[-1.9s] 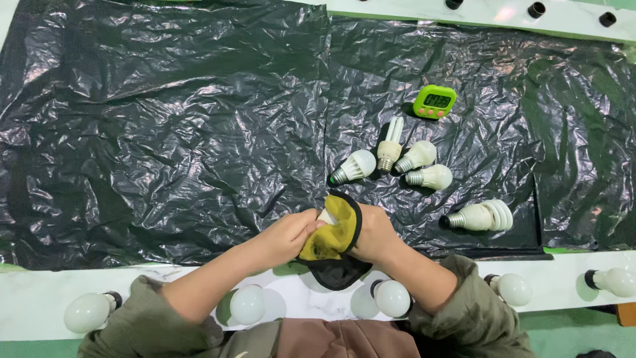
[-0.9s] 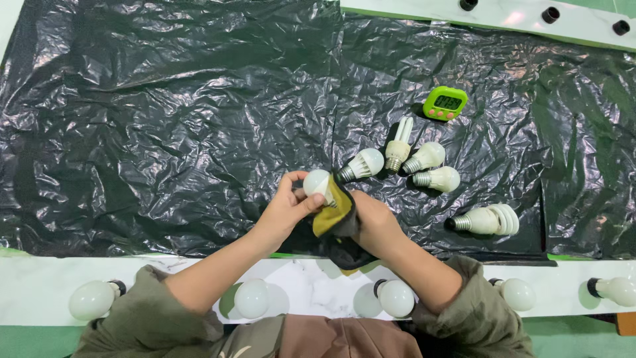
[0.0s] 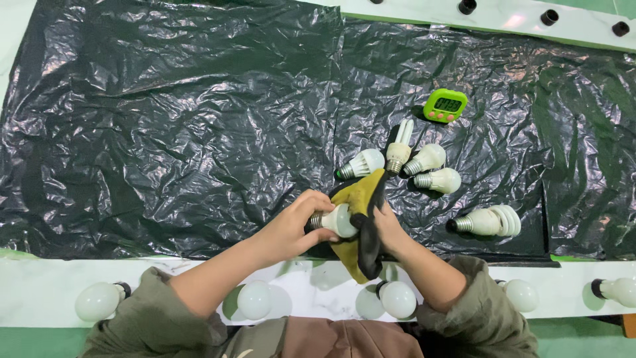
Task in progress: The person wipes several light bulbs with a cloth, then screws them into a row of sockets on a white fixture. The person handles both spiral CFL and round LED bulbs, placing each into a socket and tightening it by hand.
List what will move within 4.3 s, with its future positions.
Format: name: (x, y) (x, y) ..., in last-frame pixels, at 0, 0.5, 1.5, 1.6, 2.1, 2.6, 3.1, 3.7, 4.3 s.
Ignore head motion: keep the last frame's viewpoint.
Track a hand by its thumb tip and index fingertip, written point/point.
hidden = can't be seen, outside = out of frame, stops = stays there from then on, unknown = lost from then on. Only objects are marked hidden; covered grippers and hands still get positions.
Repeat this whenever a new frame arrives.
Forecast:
yellow and grey cleaning cloth: (362, 221) (342, 230) (364, 212) (375, 200) (331, 234) (352, 209) (387, 193) (455, 186) outside
small round white LED bulb: (335, 220) (334, 200) (337, 200) (326, 185) (316, 229) (334, 172) (394, 149) (425, 172) (425, 172)
left hand: (332, 238)/(331, 208) (325, 208)/(328, 208) (327, 223)/(322, 194) (318, 203)/(312, 183) (317, 212)/(313, 222) (313, 187)/(315, 160) (337, 197)/(338, 169) (345, 197)/(348, 169) (251, 208)/(250, 200)
right hand: (367, 201)/(356, 194) (336, 236)/(344, 187) (373, 204)/(370, 181) (367, 206)/(380, 172) (335, 234)/(325, 197) (363, 205)/(365, 184) (400, 186)/(412, 176) (475, 179)/(476, 167) outside

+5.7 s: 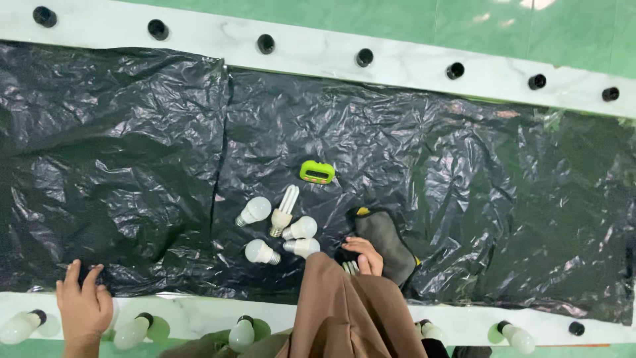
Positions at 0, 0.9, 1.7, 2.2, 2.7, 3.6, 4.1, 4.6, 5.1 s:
spiral CFL bulb: (351, 266) (365, 263) (373, 243) (270, 233) (162, 39) outside outside (101, 8) outside
left hand: (104, 284)/(100, 262) (148, 268)/(132, 251) (155, 282)/(146, 267) (159, 253)/(157, 236) (89, 63)/(92, 56) (87, 48)/(57, 7) (87, 48)/(44, 2) (97, 43)/(65, 7) (98, 44)/(54, 4)
right hand: (363, 255)/(350, 247) (323, 268)/(331, 252) (343, 254)/(374, 231) (223, 287)/(281, 248) (132, 68)/(150, 26) (135, 54)/outside (125, 55)/(104, 4) (131, 55)/(114, 5) (131, 53)/(105, 3)

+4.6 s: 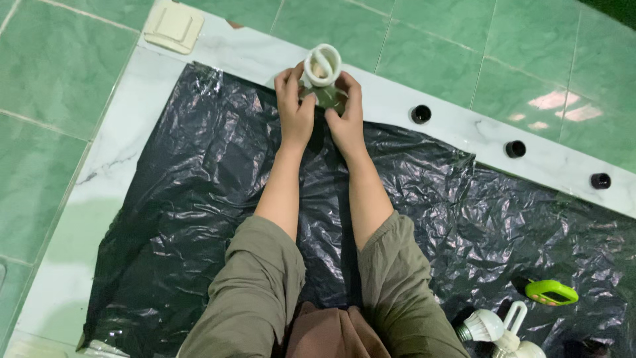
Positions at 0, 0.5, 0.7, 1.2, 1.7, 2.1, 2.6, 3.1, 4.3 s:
spiral CFL bulb: (321, 69) (322, 52) (323, 51) (318, 53) (319, 53) (319, 53) (320, 55) (324, 54) (323, 59)
left hand: (310, 95)/(303, 62) (311, 95)/(303, 59) (310, 95)/(295, 53) (310, 95)/(282, 51) stops
right hand: (330, 110)/(342, 70) (329, 108)/(337, 67) (330, 107)/(347, 62) (332, 106)/(353, 57) (328, 109)/(353, 60) (326, 107)/(351, 59) (328, 106)/(352, 60) (327, 105)/(356, 62) (329, 109)/(358, 61)

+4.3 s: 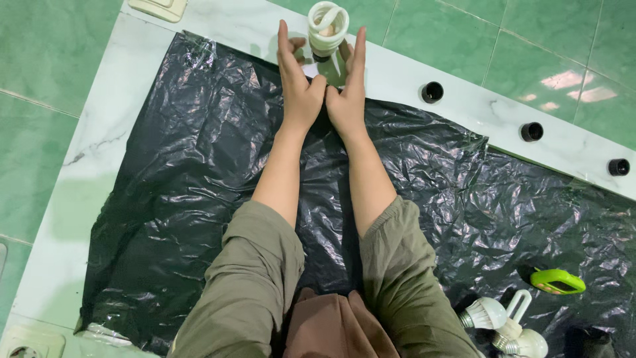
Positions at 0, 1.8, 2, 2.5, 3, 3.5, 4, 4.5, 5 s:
spiral CFL bulb: (327, 29) hidden hidden (289, 9) stops
U-tube CFL bulb: (513, 320) (513, 320) (518, 281) (551, 121) (442, 57) (430, 44) (431, 45) stops
left hand: (316, 77)/(281, 24) (348, 99)/(343, 83) (349, 104)/(344, 86) (383, 93)/(385, 64) (390, 92)/(399, 65) (390, 93)/(404, 52) (392, 95)/(394, 40) stops
right hand: (332, 86)/(366, 32) (493, 256)/(529, 252) (500, 255)/(534, 254) (508, 118)/(540, 104) (425, 76)/(446, 72) (409, 97)/(428, 58) (410, 101)/(424, 63) (411, 102)/(449, 58) (411, 102)/(452, 60)

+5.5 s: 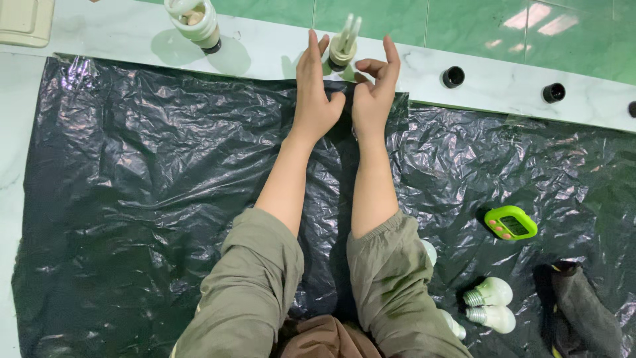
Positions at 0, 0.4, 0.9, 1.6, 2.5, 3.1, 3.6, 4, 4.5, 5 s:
U-tube CFL bulb: (344, 43) (344, 41) (343, 45) (343, 43) (346, 45) (345, 45) (345, 44) (313, 47) stops
ribbed LED bulb with green base: (429, 253) (429, 253) (429, 253) (429, 253) (429, 253) (429, 253) (429, 253) (447, 267) (469, 284) (569, 152)
left hand: (333, 92)/(309, 33) (332, 91)/(305, 32) (333, 94)/(305, 35) (329, 94)/(307, 36) (330, 95)/(314, 38) (327, 96)/(327, 46) (326, 91)/(326, 45) (310, 98)/(309, 60) (404, 161)/(404, 147) (429, 100)/(442, 87)
right hand: (360, 88)/(388, 38) (361, 88)/(388, 40) (358, 88)/(382, 45) (362, 88)/(379, 49) (349, 87)/(362, 48) (346, 94)/(355, 47) (346, 92)/(359, 49) (335, 108)/(346, 70) (403, 232)/(426, 208) (474, 123)/(502, 103)

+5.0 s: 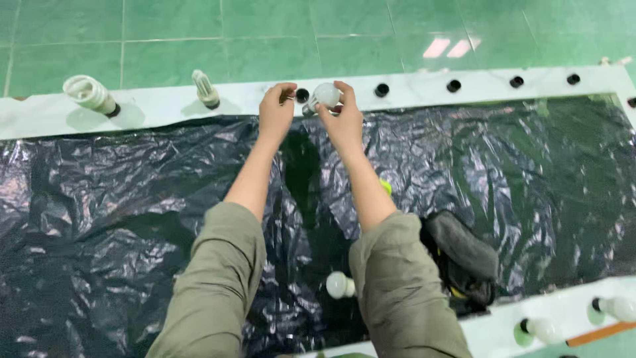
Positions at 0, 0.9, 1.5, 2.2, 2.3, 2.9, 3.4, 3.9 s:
ribbed LED bulb with green base: (324, 97) (301, 61) (300, 60) (302, 64) (301, 63) (301, 62) stops
left hand: (286, 98)/(292, 85) (299, 105)/(294, 71) (302, 106)/(291, 71) (303, 107)/(290, 68) (303, 107)/(291, 70) (305, 107)/(289, 66) (306, 106)/(288, 65) (306, 105)/(278, 62)
right hand: (319, 105)/(338, 83) (321, 107)/(329, 73) (320, 95)/(322, 73) (312, 96)/(326, 77) (313, 96)/(324, 75) (321, 101)/(325, 79) (318, 105)/(330, 68) (322, 101)/(337, 63)

